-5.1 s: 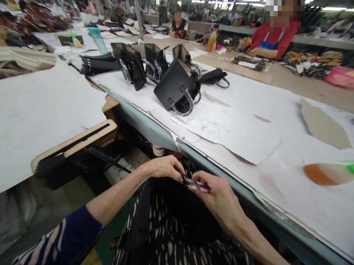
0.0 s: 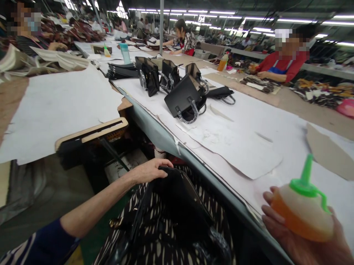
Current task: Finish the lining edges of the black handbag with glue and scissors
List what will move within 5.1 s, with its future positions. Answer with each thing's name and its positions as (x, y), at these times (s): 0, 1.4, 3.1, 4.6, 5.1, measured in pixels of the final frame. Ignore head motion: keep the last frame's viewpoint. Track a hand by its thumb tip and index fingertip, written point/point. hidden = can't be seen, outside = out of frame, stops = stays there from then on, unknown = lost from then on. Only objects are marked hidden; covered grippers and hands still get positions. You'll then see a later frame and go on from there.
amber glue bottle with green nozzle: hidden (228, 189) hidden (201, 165) (200, 165)

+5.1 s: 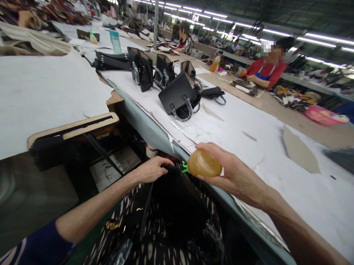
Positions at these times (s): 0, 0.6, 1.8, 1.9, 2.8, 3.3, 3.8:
amber glue bottle with green nozzle: (204, 164) (203, 166) (220, 182) (222, 184) (240, 199) (249, 201) (236, 190)
right hand: (202, 175)/(194, 153) (200, 177)/(193, 154) (221, 198)/(208, 169) (223, 200)/(210, 170) (241, 216)/(223, 180) (249, 216)/(232, 178) (235, 204)/(228, 169)

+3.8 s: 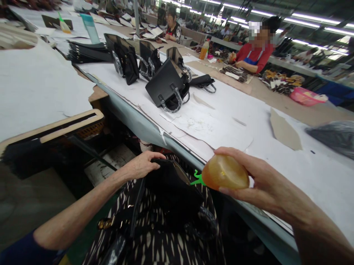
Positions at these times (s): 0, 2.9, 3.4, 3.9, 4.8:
black handbag: (167, 199) (170, 191) (170, 198) (169, 199) (160, 190)
amber glue bottle with green nozzle: (225, 174) (309, 186) (301, 183) (292, 180) (292, 180)
left hand: (159, 168)/(168, 162) (160, 169)/(164, 162) (159, 172)/(168, 167) (160, 175)/(169, 171) (142, 171)/(151, 171)
right hand: (222, 187)/(215, 155) outside/(325, 186) unknown

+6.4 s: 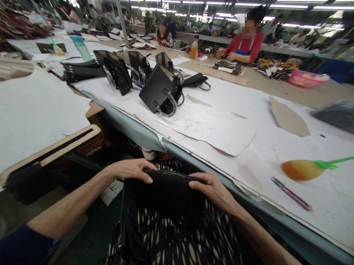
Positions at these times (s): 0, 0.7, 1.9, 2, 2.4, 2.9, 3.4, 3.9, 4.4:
left hand: (151, 184)/(160, 180) (153, 171)/(164, 171) (167, 181)/(166, 177) (167, 179)/(166, 177) (167, 177)/(166, 178) (167, 177)/(164, 179) (167, 176)/(163, 179) (167, 176)/(166, 179) (166, 177)/(166, 180)
right hand: (191, 185)/(185, 183) (189, 183)/(184, 185) (189, 184)/(188, 192) (189, 185)/(188, 192) (189, 185)/(189, 192) (189, 186)/(185, 181) (186, 182)/(183, 185) (181, 178)/(180, 181) (175, 175)/(178, 182)

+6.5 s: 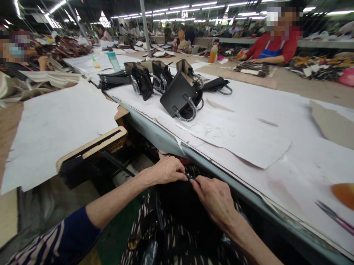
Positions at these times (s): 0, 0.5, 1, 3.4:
right hand: (194, 180)/(198, 189) (196, 180)/(199, 189) (211, 187)/(209, 191) unknown

